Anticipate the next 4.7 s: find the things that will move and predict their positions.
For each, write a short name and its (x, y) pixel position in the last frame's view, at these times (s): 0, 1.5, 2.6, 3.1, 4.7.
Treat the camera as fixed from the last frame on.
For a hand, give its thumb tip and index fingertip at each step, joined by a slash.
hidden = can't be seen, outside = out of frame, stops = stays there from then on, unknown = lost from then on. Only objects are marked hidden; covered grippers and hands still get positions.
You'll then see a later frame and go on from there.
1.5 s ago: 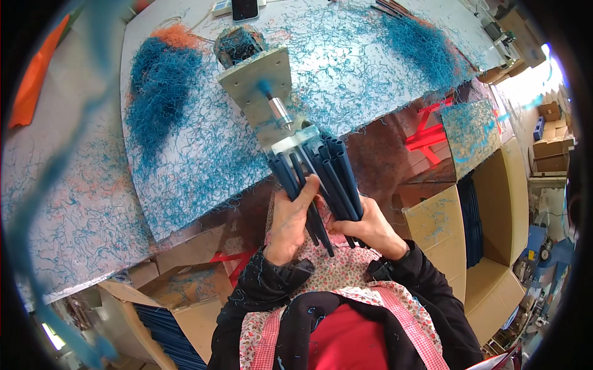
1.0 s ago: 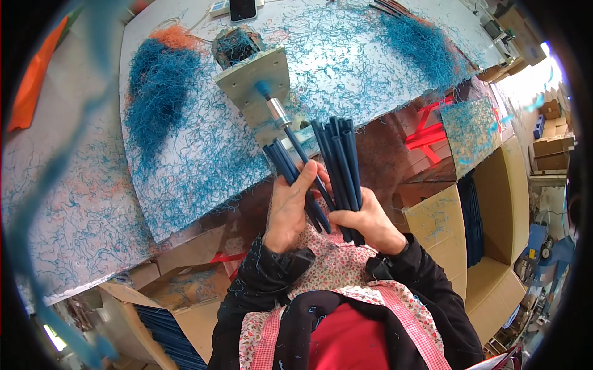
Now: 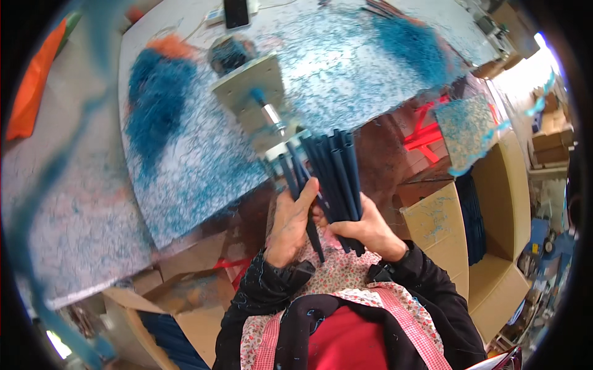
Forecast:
bundle of dark blue tubes: (334, 188) (324, 181) (340, 195) (334, 192) (289, 223)
left hand: (310, 177)/(314, 187) (299, 170)/(305, 179) (306, 171)/(318, 175) (293, 162)/(309, 170) (297, 234)/(279, 222)
right hand: (327, 225)/(322, 194) (325, 225)/(317, 187) (335, 238)/(327, 200) (328, 234)/(322, 201) (342, 185)/(312, 181)

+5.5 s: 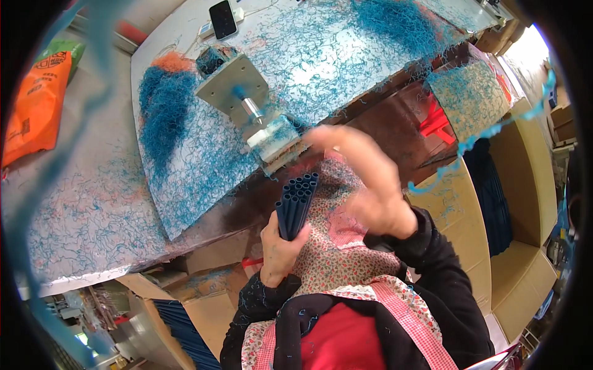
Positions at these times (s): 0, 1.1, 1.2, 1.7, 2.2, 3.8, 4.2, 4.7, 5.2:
bundle of dark blue tubes: (295, 206) (208, 221) (202, 234) (193, 320) (184, 292) (212, 367) hidden hidden hidden
left hand: (310, 229)/(293, 214) (189, 208)/(192, 202) (188, 223)/(191, 215) (170, 318)/(171, 311) (170, 285)/(171, 279) (215, 368)/(215, 367) (182, 333)/(182, 336) (253, 216)/(247, 209) (275, 232)/(269, 220)
right hand: (333, 187)/(311, 149) (291, 218)/(283, 211) (281, 232)/(271, 225) (252, 267)/(248, 264) (212, 286)/(205, 278) (246, 249)/(244, 248) (281, 228)/(276, 223) (487, 222)/(488, 215) (478, 243)/(484, 234)

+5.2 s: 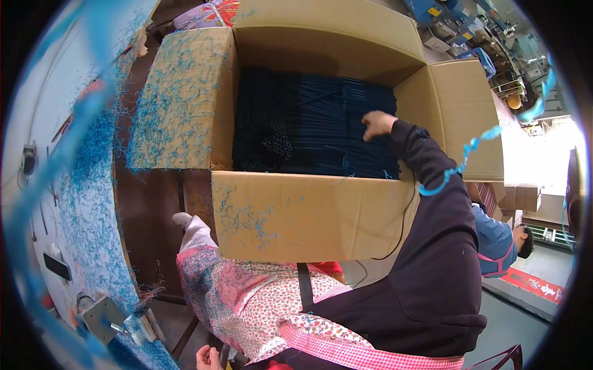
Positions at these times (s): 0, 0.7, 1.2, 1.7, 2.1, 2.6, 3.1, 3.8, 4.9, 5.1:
bundle of dark blue tubes: hidden (361, 169) (368, 137) (296, 147) (187, 345) outside (198, 350) (193, 355) (176, 346) (181, 348)
left hand: (215, 349)/(206, 345) (226, 343)/(218, 337) (224, 337)/(217, 332) (193, 332)/(180, 314) (178, 349)/(170, 326) (180, 357)/(169, 339) (176, 346)/(173, 336) (181, 348)/(177, 336) (163, 341)/(160, 335) (168, 342)/(164, 335)
right hand: (365, 141)/(362, 124) (374, 182)/(361, 164) (381, 150)/(378, 134) (271, 229)/(260, 192) (222, 362)/(223, 352) (162, 366)/(151, 356) (204, 347)/(207, 339) (164, 338)/(170, 336) (182, 342)/(181, 332) (183, 341)/(175, 330)

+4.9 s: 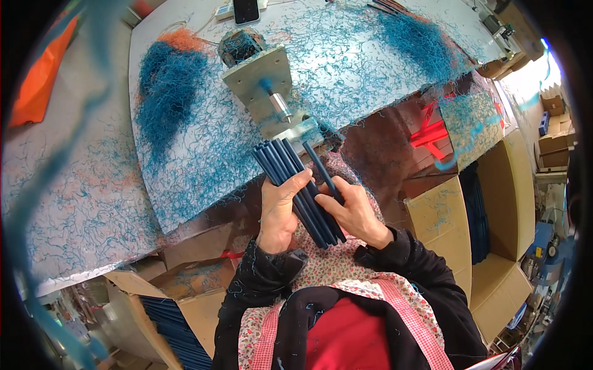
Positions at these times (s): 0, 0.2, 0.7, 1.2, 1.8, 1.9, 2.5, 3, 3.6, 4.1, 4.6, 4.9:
bundle of dark blue tubes: (298, 192) (298, 199) (303, 221) (301, 215) (291, 199) (291, 196) (296, 191) (296, 192) (301, 191) (299, 188) (302, 186) (305, 179)
left hand: (306, 176)/(300, 167) (306, 182)/(303, 173) (309, 210)/(310, 192) (313, 208)/(308, 191) (306, 193)/(299, 179) (305, 190)/(298, 177) (309, 176)/(302, 172) (308, 179)/(301, 174) (311, 182)/(303, 171) (309, 180)/(297, 166) (307, 176)/(300, 167) (311, 165)/(306, 158)
right hand: (318, 200)/(324, 193) (320, 201)/(322, 186) (323, 187)/(314, 184) (321, 177)/(311, 174) (315, 179)/(311, 177) (313, 173)/(310, 171) (320, 188)/(318, 170) (320, 187)/(318, 172) (320, 186)/(318, 175) (320, 188)/(318, 179) (320, 189)/(318, 182) (321, 214)/(324, 200)

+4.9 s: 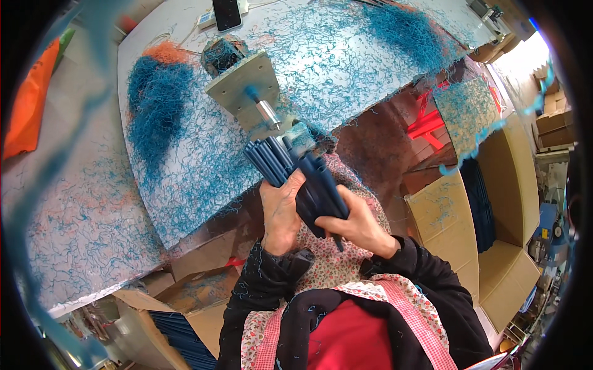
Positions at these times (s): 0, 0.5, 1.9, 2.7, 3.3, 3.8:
bundle of dark blue tubes: (301, 185) (312, 203) (314, 193) (320, 185) (314, 187) (323, 182)
left hand: (305, 170)/(301, 163) (311, 207)/(308, 196) (307, 190)/(304, 182) (310, 172)/(310, 167) (306, 193)/(308, 187) (309, 167)/(311, 163)
right hand: (320, 219)/(322, 204) (323, 208)/(324, 202) (322, 202)/(316, 186) (332, 218)/(328, 198) (326, 206)/(321, 195) (336, 218)/(333, 208)

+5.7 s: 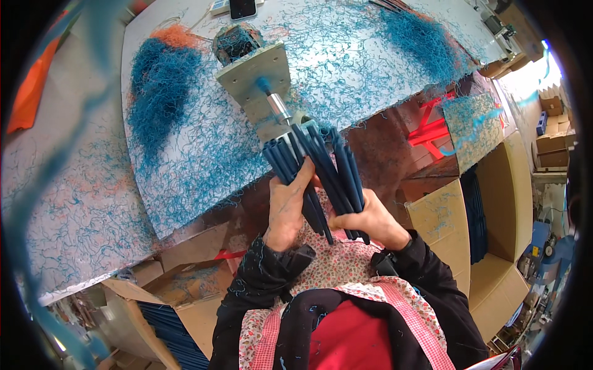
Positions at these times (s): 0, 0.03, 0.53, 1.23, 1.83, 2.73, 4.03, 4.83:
bundle of dark blue tubes: (322, 183) (324, 182) (328, 180) (332, 183) (336, 177) (334, 192) (341, 181) (342, 188)
left hand: (310, 160)/(314, 167) (309, 160)/(314, 168) (315, 159)/(320, 155) (308, 162)/(314, 168) (317, 163)/(322, 165) (315, 163)/(321, 165) (311, 153)/(319, 164) (315, 165)/(324, 172)
right hand: (335, 218)/(330, 201) (335, 221)/(330, 201) (338, 222)/(335, 208) (341, 231)/(336, 213) (339, 219)/(329, 178) (335, 233)/(332, 191) (336, 224)/(334, 186) (336, 234)/(333, 196)

